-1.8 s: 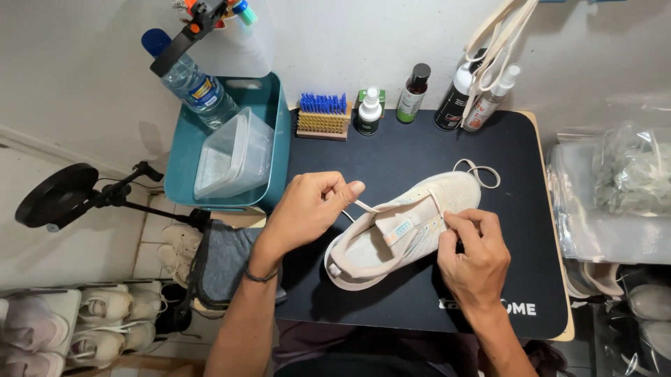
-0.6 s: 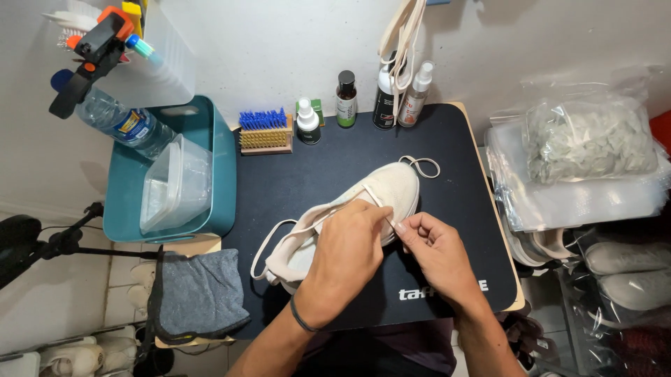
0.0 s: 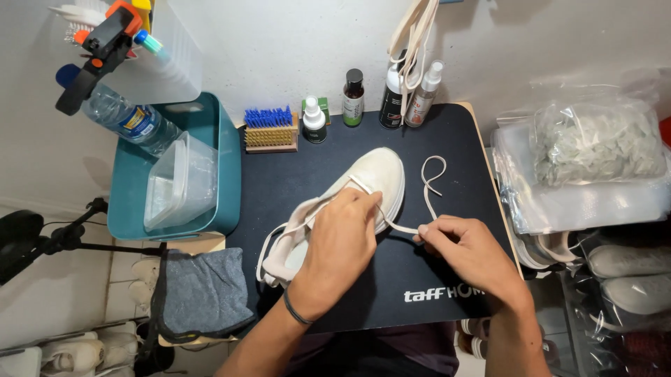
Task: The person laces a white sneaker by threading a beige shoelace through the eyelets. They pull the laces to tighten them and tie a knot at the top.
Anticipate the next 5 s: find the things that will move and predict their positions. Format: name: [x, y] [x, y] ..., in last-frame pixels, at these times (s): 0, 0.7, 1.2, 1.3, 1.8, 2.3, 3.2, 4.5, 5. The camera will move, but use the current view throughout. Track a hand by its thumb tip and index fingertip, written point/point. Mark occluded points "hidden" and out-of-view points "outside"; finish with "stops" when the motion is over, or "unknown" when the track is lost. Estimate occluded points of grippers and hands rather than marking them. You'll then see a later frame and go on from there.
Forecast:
white sneaker: [335, 215] [346, 222] [347, 216] [349, 219] [350, 217] [349, 216] [347, 217] [354, 221] [352, 243]
beige shoelace: [404, 228] [355, 191] [355, 188] [358, 187] [356, 185] [351, 185] [351, 189] [382, 203] [413, 191]
left hand: [369, 213]/[380, 198] [332, 219]/[336, 215] [334, 212]/[327, 215] [337, 220]/[332, 221] [345, 226]/[341, 226] [342, 231]/[340, 233] [339, 225]/[337, 226] [355, 223]/[347, 219] [404, 197]/[415, 184]
right hand: [420, 226]/[420, 247] [382, 186]/[364, 179] [372, 209]/[373, 204] [372, 206]/[375, 203] [367, 185]/[374, 197] [362, 184]/[370, 197] [359, 186]/[371, 196] [399, 216]/[394, 224] [414, 192]/[401, 206]

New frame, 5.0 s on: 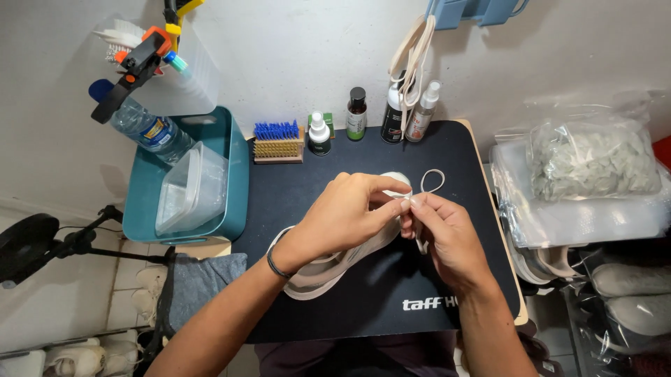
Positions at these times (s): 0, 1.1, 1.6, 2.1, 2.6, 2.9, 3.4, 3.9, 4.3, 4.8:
beige shoelace: [411, 199] [408, 187] [402, 177] [410, 192] [408, 193] [399, 197] [414, 187] [428, 182] [436, 191] [444, 184]
left hand: [402, 203]/[412, 192] [420, 193]/[400, 142] [408, 166]/[370, 111] [427, 196]/[398, 133] [419, 202]/[400, 138] [385, 161]/[367, 117] [404, 172]/[379, 128] [399, 218]/[393, 155] [378, 209]/[392, 165] [378, 215]/[402, 167]
right hand: [412, 200]/[400, 214] [413, 193]/[401, 218] [412, 200]/[399, 214] [410, 199]/[399, 218] [406, 210]/[391, 227] [409, 216]/[394, 233] [424, 198]/[404, 211] [439, 178]/[417, 184] [449, 179]/[429, 183] [390, 219]/[392, 213]

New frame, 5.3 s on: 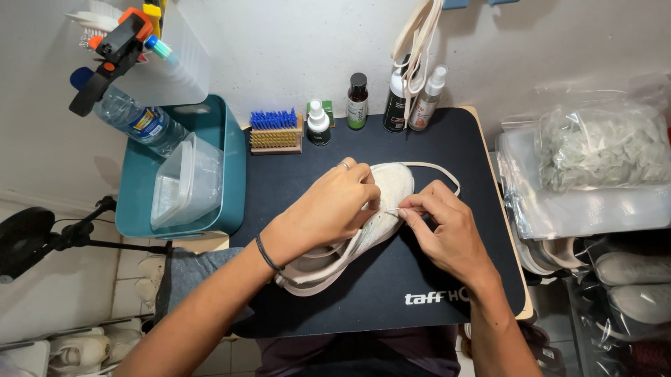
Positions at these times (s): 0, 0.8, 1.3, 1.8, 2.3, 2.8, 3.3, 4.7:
beige shoelace: [446, 176] [449, 177] [415, 200] [431, 180] [384, 209] [371, 205] [393, 212] [378, 197]
left hand: [369, 213]/[368, 210] [370, 217]/[375, 211] [369, 216]/[362, 217] [363, 219]/[348, 222] [348, 203]/[338, 207] [311, 181]/[308, 187] [362, 212]/[362, 208] [340, 182]/[344, 184]
right hand: [404, 210]/[400, 206] [392, 211]/[388, 210] [426, 196]/[423, 193] [440, 134]/[428, 144] [391, 198]/[389, 188] [406, 215]/[407, 216] [417, 213]/[414, 221] [420, 196]/[424, 173]

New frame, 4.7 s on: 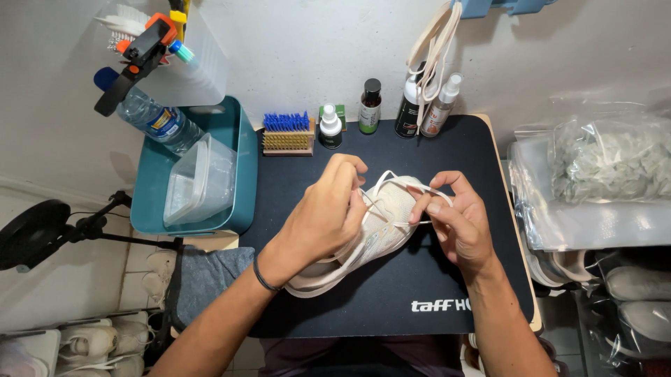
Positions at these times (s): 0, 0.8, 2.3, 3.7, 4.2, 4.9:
beige shoelace: [390, 204] [394, 206] [383, 205] [376, 202] stops
left hand: [353, 189]/[357, 190] [371, 223]/[376, 211] [364, 222]/[370, 215] [367, 211]/[359, 211] [358, 200]/[352, 207] [354, 189]/[348, 194]
right hand: [432, 205]/[436, 182] [418, 198]/[410, 188] [390, 195]/[387, 206] [390, 214]/[398, 218] [386, 217]/[401, 220] [395, 217]/[396, 215]

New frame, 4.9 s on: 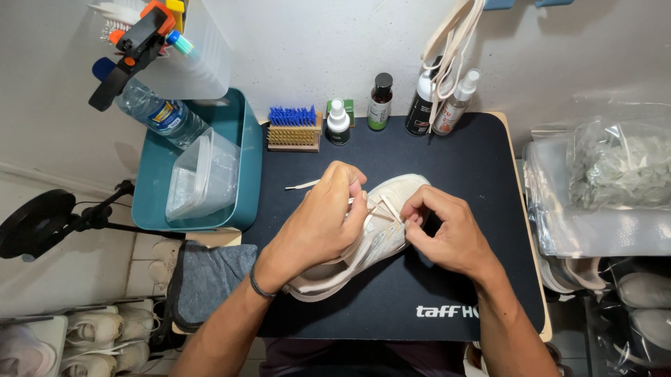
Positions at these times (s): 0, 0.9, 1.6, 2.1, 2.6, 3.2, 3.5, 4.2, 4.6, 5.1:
white sneaker: [367, 239] [363, 236] [364, 239] [354, 260] stops
beige shoelace: [384, 212] [367, 223] [362, 231] [349, 206] [361, 173] [377, 156] [380, 155] [354, 198] [361, 171] [401, 178]
left hand: [361, 193]/[355, 198] [345, 256]/[337, 227] [308, 264]/[319, 268] [359, 191]/[343, 198] [368, 146]/[367, 159] [372, 158]/[356, 168] [374, 162]/[386, 156] [348, 144]/[364, 163] [393, 187]/[388, 221] [394, 209]/[382, 234]
right hand: [404, 222]/[405, 221] [406, 202]/[405, 199] [400, 182]/[393, 165] [350, 176]/[340, 176] [398, 143]/[372, 155] [384, 154]/[377, 163] [383, 156]/[376, 166] [371, 226]/[367, 223] [378, 162]/[355, 178] [421, 138]/[409, 146]

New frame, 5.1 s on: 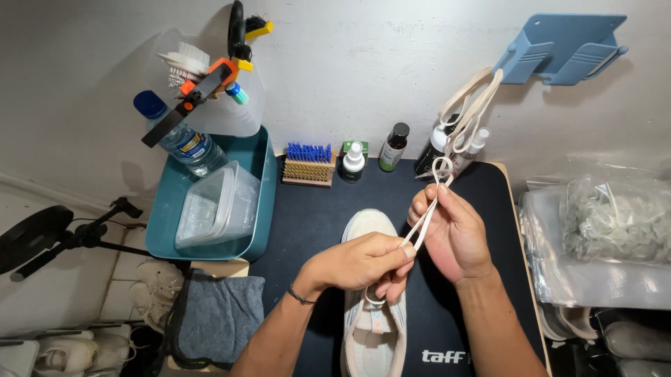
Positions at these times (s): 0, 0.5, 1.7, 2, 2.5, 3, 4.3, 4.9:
beige shoelace: [421, 225] [397, 246] [382, 250] [393, 256] [400, 259] [402, 259] [396, 263] [404, 242]
left hand: [415, 255]/[403, 279] [395, 209]/[397, 224] [373, 185]/[389, 183] [401, 202]/[410, 205] [411, 214]/[416, 246] [407, 214]/[415, 241] [404, 209]/[413, 233] [419, 183]/[430, 207]
right hand: [440, 188]/[429, 195] [394, 216]/[387, 240] [389, 266]/[406, 282] [426, 196]/[404, 199] [416, 200]/[410, 207] [410, 199]/[403, 207] [406, 195]/[399, 197] [419, 140]/[408, 147]

